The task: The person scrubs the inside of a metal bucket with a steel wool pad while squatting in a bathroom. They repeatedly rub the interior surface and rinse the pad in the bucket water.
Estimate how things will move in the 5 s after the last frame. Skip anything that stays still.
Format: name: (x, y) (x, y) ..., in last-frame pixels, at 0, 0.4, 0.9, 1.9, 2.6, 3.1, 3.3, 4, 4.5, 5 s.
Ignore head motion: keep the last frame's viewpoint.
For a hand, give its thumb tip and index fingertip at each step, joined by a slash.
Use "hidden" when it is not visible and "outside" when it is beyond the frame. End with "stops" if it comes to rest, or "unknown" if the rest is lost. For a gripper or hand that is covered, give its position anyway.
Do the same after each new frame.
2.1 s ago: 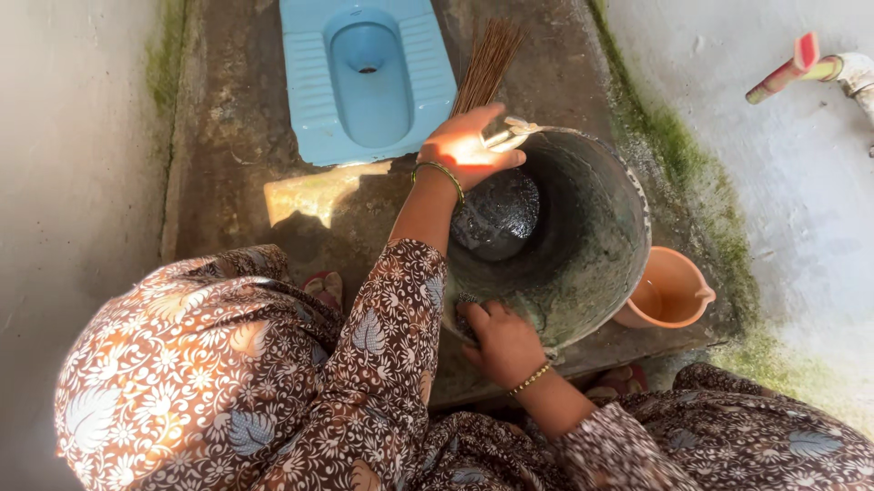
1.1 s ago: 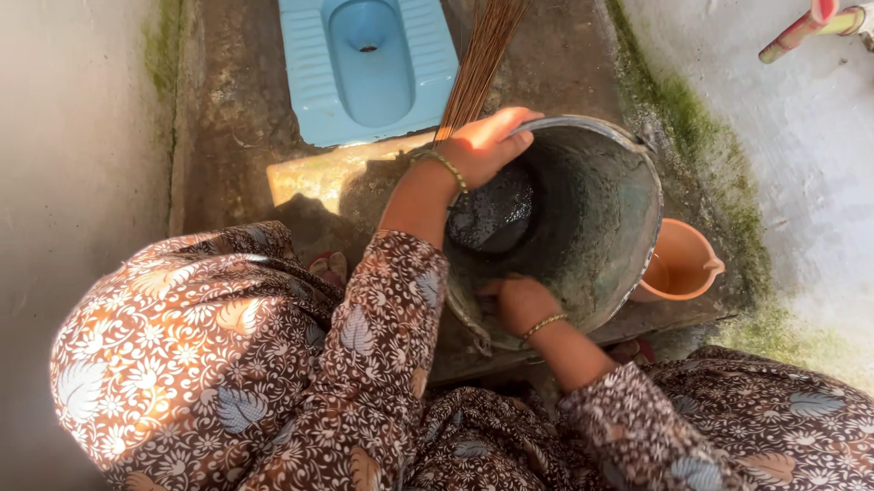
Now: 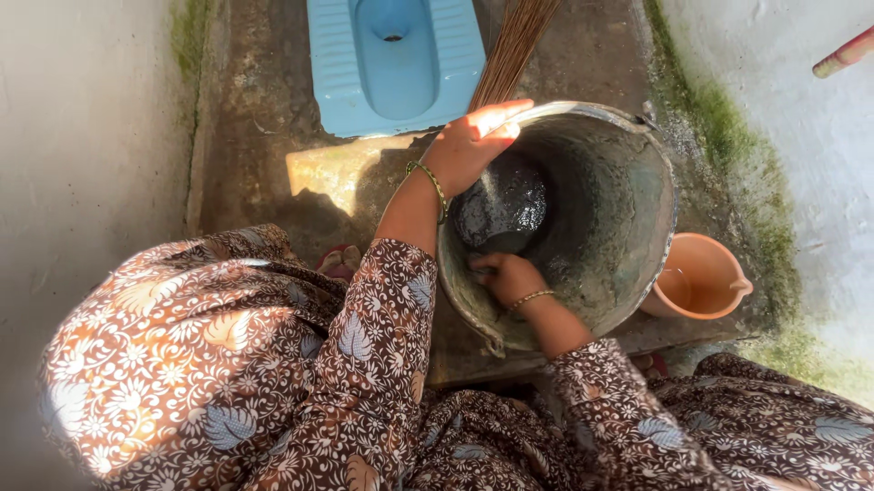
steel wool pad: (479, 267) (490, 270) (492, 250) hidden (474, 242) (467, 234) (464, 230) (492, 272) (476, 269) (457, 258)
left hand: (512, 137)/(527, 101) (512, 133)/(522, 109) (521, 134)/(533, 113) (528, 140)/(540, 114) (530, 144)/(543, 123) (522, 145)/(532, 126) (520, 142)/(528, 124) (506, 145)/(513, 114) (513, 151)/(524, 117) (502, 150)/(512, 119)
right hand: (492, 275)/(482, 265) (502, 269)/(500, 267) (493, 258)/(489, 256) (507, 264)/(508, 266) (473, 243)/(480, 244) (486, 247)/(491, 245) (464, 237)/(465, 237) (493, 278)/(493, 265) (474, 281)/(469, 265) (456, 267)/(458, 254)

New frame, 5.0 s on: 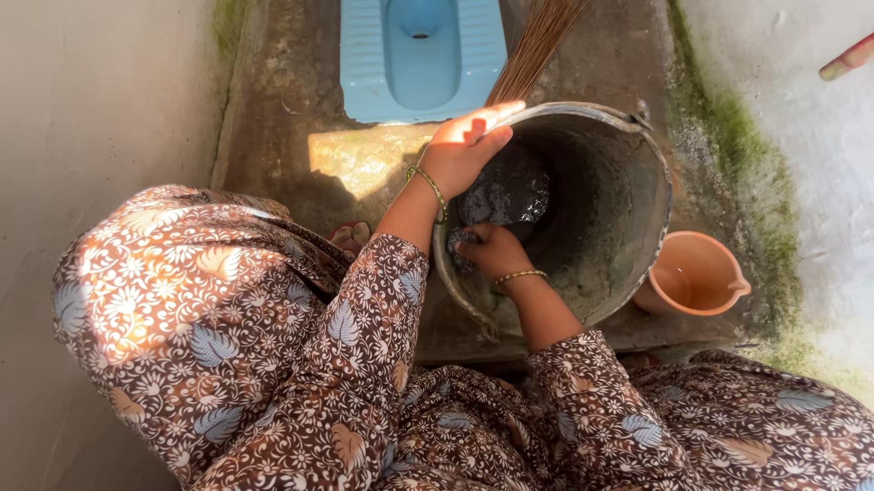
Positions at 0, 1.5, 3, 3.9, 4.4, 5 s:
grey metal bucket: (552, 218) (559, 210) (556, 213) (561, 208) (552, 212) (560, 199)
steel wool pad: (463, 245) hidden hidden hidden (492, 292) (487, 259)
left hand: (507, 134)/(519, 106) (506, 128)/(516, 101) (516, 128)/(500, 137) (524, 119)/(530, 91) (507, 117)/(489, 91) (498, 140)/(496, 98)
right hand: (461, 254)/(465, 242) (521, 289)/(529, 279) (525, 256)/(522, 255) (558, 295)/(558, 287) (497, 330)/(497, 285) (476, 282)/(492, 259)

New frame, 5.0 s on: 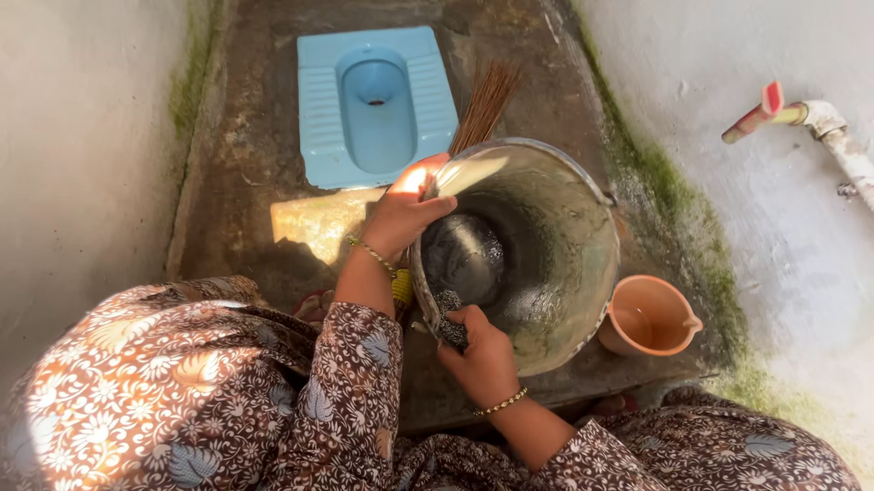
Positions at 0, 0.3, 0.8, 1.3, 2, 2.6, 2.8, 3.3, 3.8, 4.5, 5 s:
grey metal bucket: (515, 255) (526, 258) (523, 271) (517, 267) (526, 270) (525, 277) (524, 279) (526, 278) (520, 280) stops
left hand: (450, 203)/(445, 163) (458, 193)/(462, 162) (476, 206)/(489, 174) (464, 198)/(456, 201) (462, 198)/(445, 204) (475, 204)/(484, 181) (479, 207)/(490, 180) (483, 205)/(495, 178) (479, 200)/(490, 170) (487, 206)/(501, 174) (477, 199)/(488, 167)
right hand: (441, 344)/(455, 318) (453, 318)/(456, 295) (504, 278)/(508, 272) (510, 298)/(513, 296) (520, 305)/(523, 306) (511, 282)/(514, 284) (455, 283)/(456, 282) (483, 290)/(489, 288) (504, 312)/(506, 311) (532, 315)/(535, 314) (530, 330)/(530, 324)

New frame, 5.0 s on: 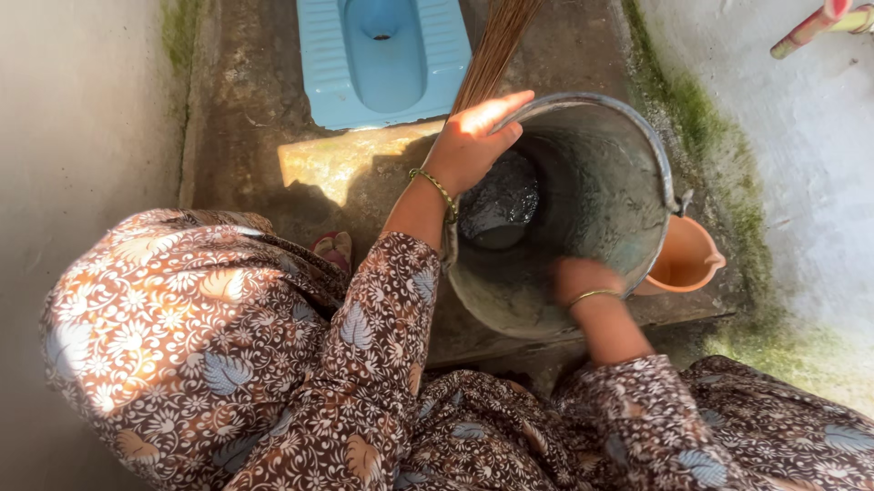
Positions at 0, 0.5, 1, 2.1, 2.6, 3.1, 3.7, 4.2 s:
steel wool pad: hidden (513, 297) (483, 286) (483, 270) (524, 235) (559, 206) hidden hidden
left hand: (520, 128)/(532, 94) (516, 124)/(528, 89) (515, 122)/(524, 87) (532, 134)/(546, 102) (536, 133)/(548, 98) (537, 137)/(550, 106) (539, 137)/(551, 105) (541, 133)/(550, 98)
right hand: (559, 275)/(558, 271) (521, 305)/(510, 289) (479, 300)/(481, 276) (479, 279)/(481, 261) (516, 269)/(519, 267) (546, 226)/(547, 226) (535, 242)/(537, 243) (501, 265)/(505, 259)

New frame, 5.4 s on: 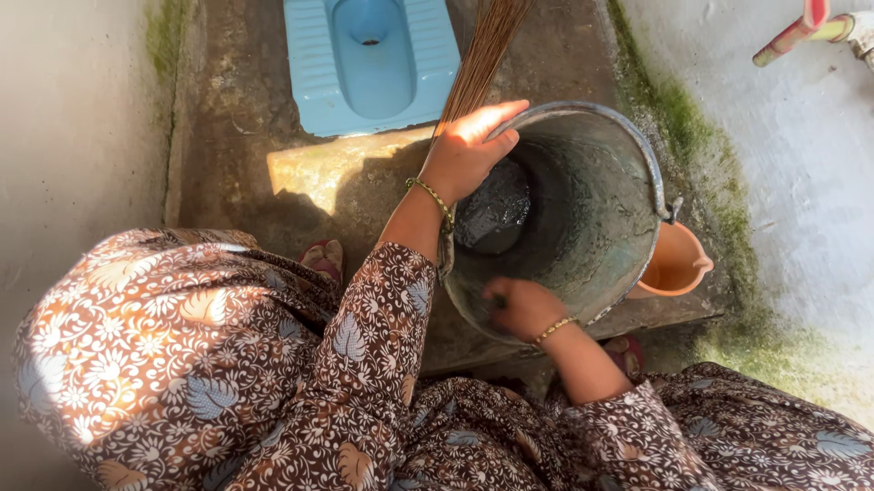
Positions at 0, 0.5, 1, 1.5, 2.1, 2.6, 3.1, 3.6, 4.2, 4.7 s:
steel wool pad: (497, 300) (472, 285) (468, 263) (542, 218) (548, 216) (516, 262) (470, 266) hidden hidden (613, 251)
right hand: (503, 312)/(493, 293) (479, 297)/(471, 279) (468, 268)/(471, 263) (533, 233)/(537, 229) (536, 240)/(540, 236) (523, 262)/(518, 258) (482, 272)/(476, 258) (486, 265)/(483, 262) (530, 299)/(524, 293) (605, 268)/(608, 265)

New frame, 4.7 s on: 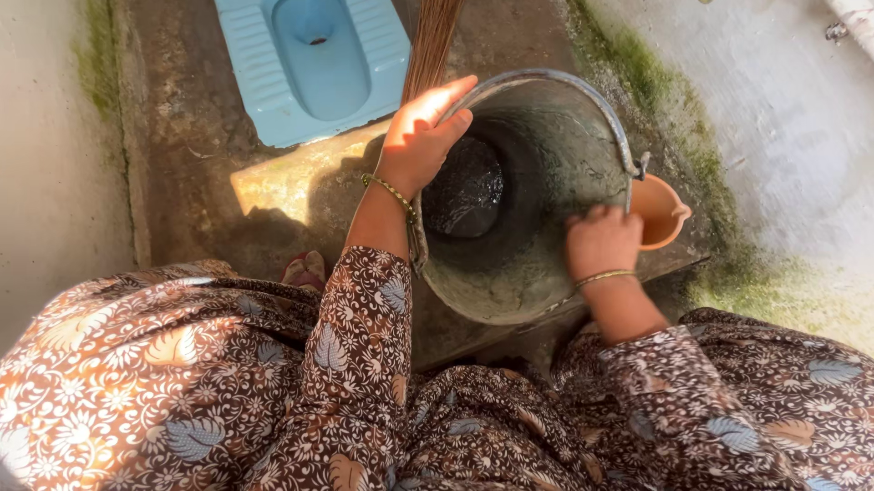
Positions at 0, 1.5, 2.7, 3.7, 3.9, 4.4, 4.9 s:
steel wool pad: (584, 214) (449, 242) hidden hidden (483, 169) hidden hidden
left hand: (469, 114)/(473, 79) (486, 118)/(492, 85) (490, 115)/(498, 88) (465, 111)/(470, 86) (466, 111)/(470, 85) (472, 113)/(478, 89) (481, 115)/(490, 89)
right hand: (579, 232)/(582, 229) (443, 258)/(440, 244) (448, 226)/(452, 225) (459, 198)/(471, 197) (479, 171)/(486, 170) (434, 199)/(423, 186) (451, 230)/(458, 234)

